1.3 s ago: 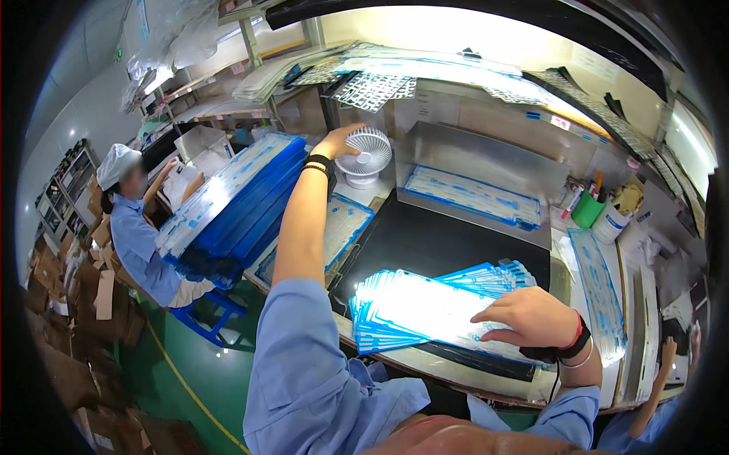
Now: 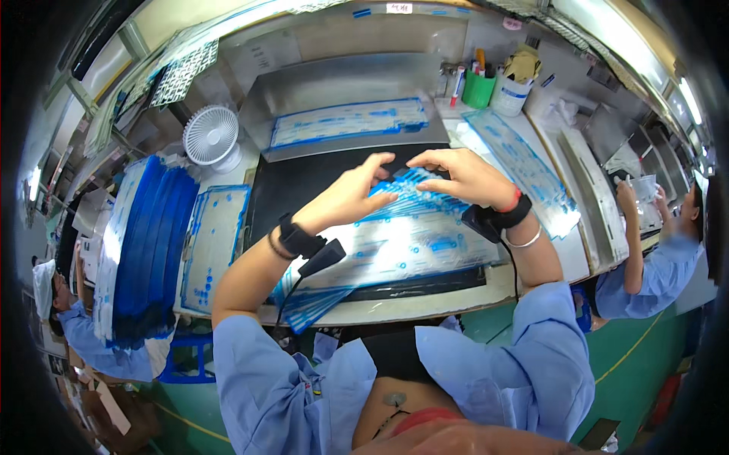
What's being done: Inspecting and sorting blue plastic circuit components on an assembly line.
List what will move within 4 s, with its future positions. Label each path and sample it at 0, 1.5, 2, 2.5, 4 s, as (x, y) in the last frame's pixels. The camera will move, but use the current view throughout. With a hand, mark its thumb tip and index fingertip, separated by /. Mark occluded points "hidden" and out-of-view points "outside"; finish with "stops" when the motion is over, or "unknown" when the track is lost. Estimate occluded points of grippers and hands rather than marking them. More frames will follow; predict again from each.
bunch of blue-edged plastic circuit sheets: (387, 245) (388, 248) (391, 247) (394, 251) (403, 245)
left hand: (393, 197)/(391, 158) (408, 191)/(420, 186) (409, 193)/(418, 188) (407, 192)/(416, 188) (414, 193)/(421, 185)
right hand: (422, 189)/(416, 166) (437, 180)/(440, 184) (441, 180)/(442, 180) (441, 184)/(444, 188) (442, 183)/(444, 186)

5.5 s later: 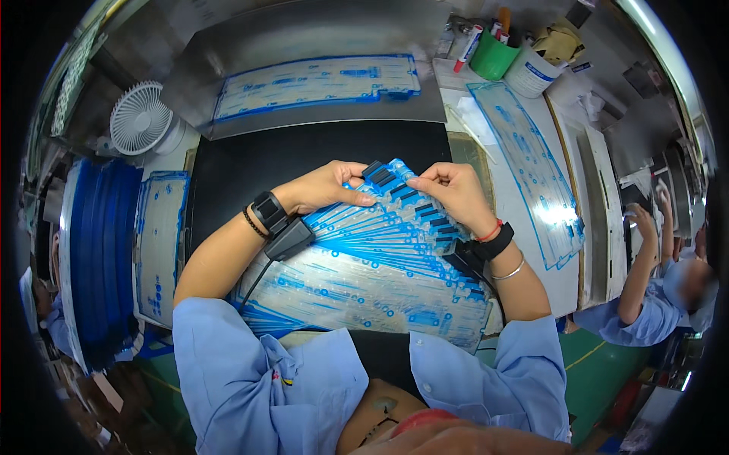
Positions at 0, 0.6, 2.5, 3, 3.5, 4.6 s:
bunch of blue-edged plastic circuit sheets: (359, 271) (349, 270) (346, 271) stops
left hand: (374, 202)/(386, 187) (370, 202)/(384, 187) (360, 170)/(368, 189) (369, 202)/(378, 195) (370, 204)/(380, 192) (374, 202)/(380, 198)

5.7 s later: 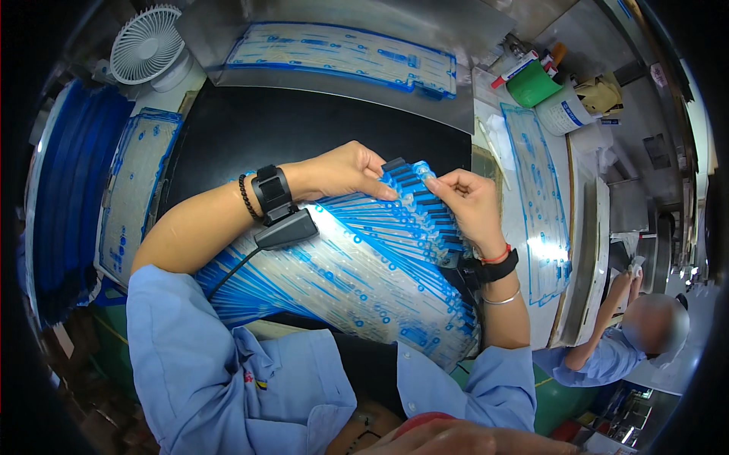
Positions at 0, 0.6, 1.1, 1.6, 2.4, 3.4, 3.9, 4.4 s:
bunch of blue-edged plastic circuit sheets: (344, 267) (343, 269) (344, 269) (342, 268) (344, 267) (345, 269) (343, 266) (329, 261)
left hand: (395, 195)/(397, 194) (395, 197)/(395, 197) (396, 194)/(395, 196) (392, 192)/(389, 195) (391, 198)/(390, 195) (393, 199)/(393, 192) (388, 197)/(390, 193) (344, 208)/(341, 198)
right hand: (432, 186)/(431, 188) (435, 191)/(435, 197) (433, 191)/(434, 198) (437, 203)/(437, 205) (432, 194)/(430, 196) (431, 189)/(431, 192) (431, 190)/(429, 192) (428, 184)/(428, 188)

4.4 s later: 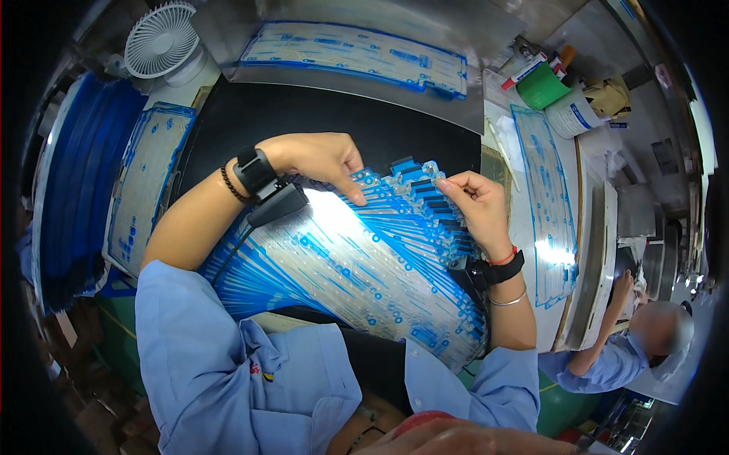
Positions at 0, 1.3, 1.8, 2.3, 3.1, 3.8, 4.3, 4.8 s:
bunch of blue-edged plastic circuit sheets: (342, 259) (344, 276) (350, 281) (352, 288) (356, 281) (400, 142) (354, 145) (344, 127)
left hand: (358, 206)/(354, 196) (333, 268)/(336, 241) (333, 274)/(333, 255) (326, 283)/(335, 265) (327, 272)/(342, 245) (210, 203)/(276, 117) (365, 183)/(404, 128) (324, 145)/(328, 116)
right hand: (442, 184)/(442, 188) (426, 197)/(411, 158) (440, 207)/(423, 195) (431, 212)/(433, 213) (434, 212)/(435, 214) (581, 274)/(558, 206) (453, 210)/(497, 153) (450, 157)/(458, 150)

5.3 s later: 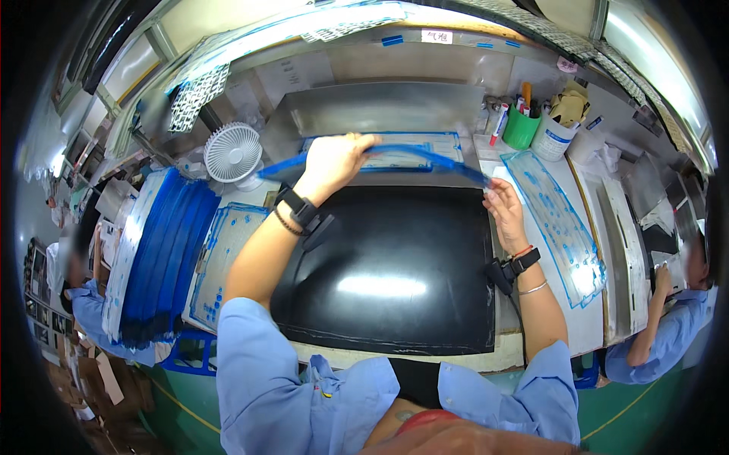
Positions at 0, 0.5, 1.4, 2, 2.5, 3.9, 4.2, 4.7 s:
thick stack of blue-edged plastic circuit sheets: hidden (135, 245) (135, 245) (141, 230) (141, 246) (387, 242) (378, 239) (375, 242)
left hand: (371, 157)/(375, 141) (345, 157)/(340, 126) (99, 314)/(100, 327) (128, 311)/(114, 296) (143, 294)/(140, 293) (302, 255)/(290, 224) (281, 240)/(268, 213) (273, 245)/(248, 214)
right hand: (487, 196)/(489, 182) (479, 204)/(475, 194) (398, 238)/(400, 235) (385, 270)/(386, 269) (229, 292)/(226, 283) (486, 253)/(490, 231) (474, 241)/(483, 218) (504, 234)/(522, 193)

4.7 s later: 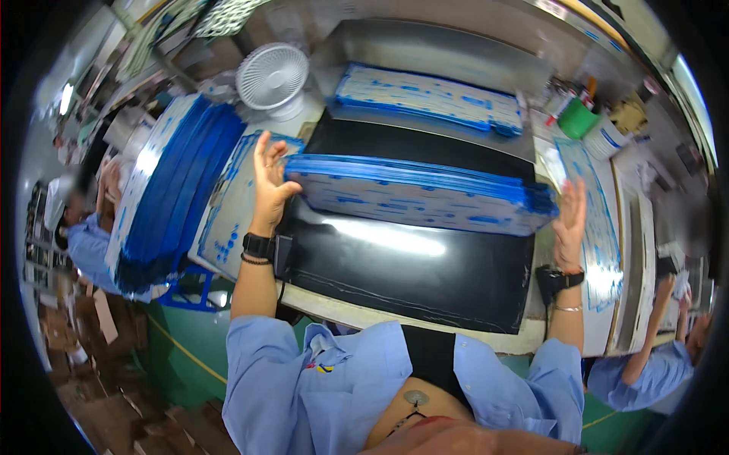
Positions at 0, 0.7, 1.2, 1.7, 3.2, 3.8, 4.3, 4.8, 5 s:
thick stack of blue-edged plastic circuit sheets: (416, 193) (420, 203) (422, 198) (420, 203) (402, 185) (400, 188) (404, 187) (413, 184) (408, 199)
left hand: (308, 180)/(282, 143) (301, 164)/(304, 154) (302, 159)/(309, 147) (303, 157)/(311, 146) (260, 62)/(237, 52) (251, 55)/(250, 61) (244, 102)/(243, 85) (313, 172)/(295, 145) (296, 191)/(275, 164)
right hand: (554, 218)/(575, 182) (518, 231)/(541, 170) (513, 226)/(545, 130) (470, 228)/(467, 144) (508, 207)/(514, 181) (511, 211)/(514, 185) (506, 208)/(511, 173) (512, 190)/(531, 167) (508, 203)/(522, 181)

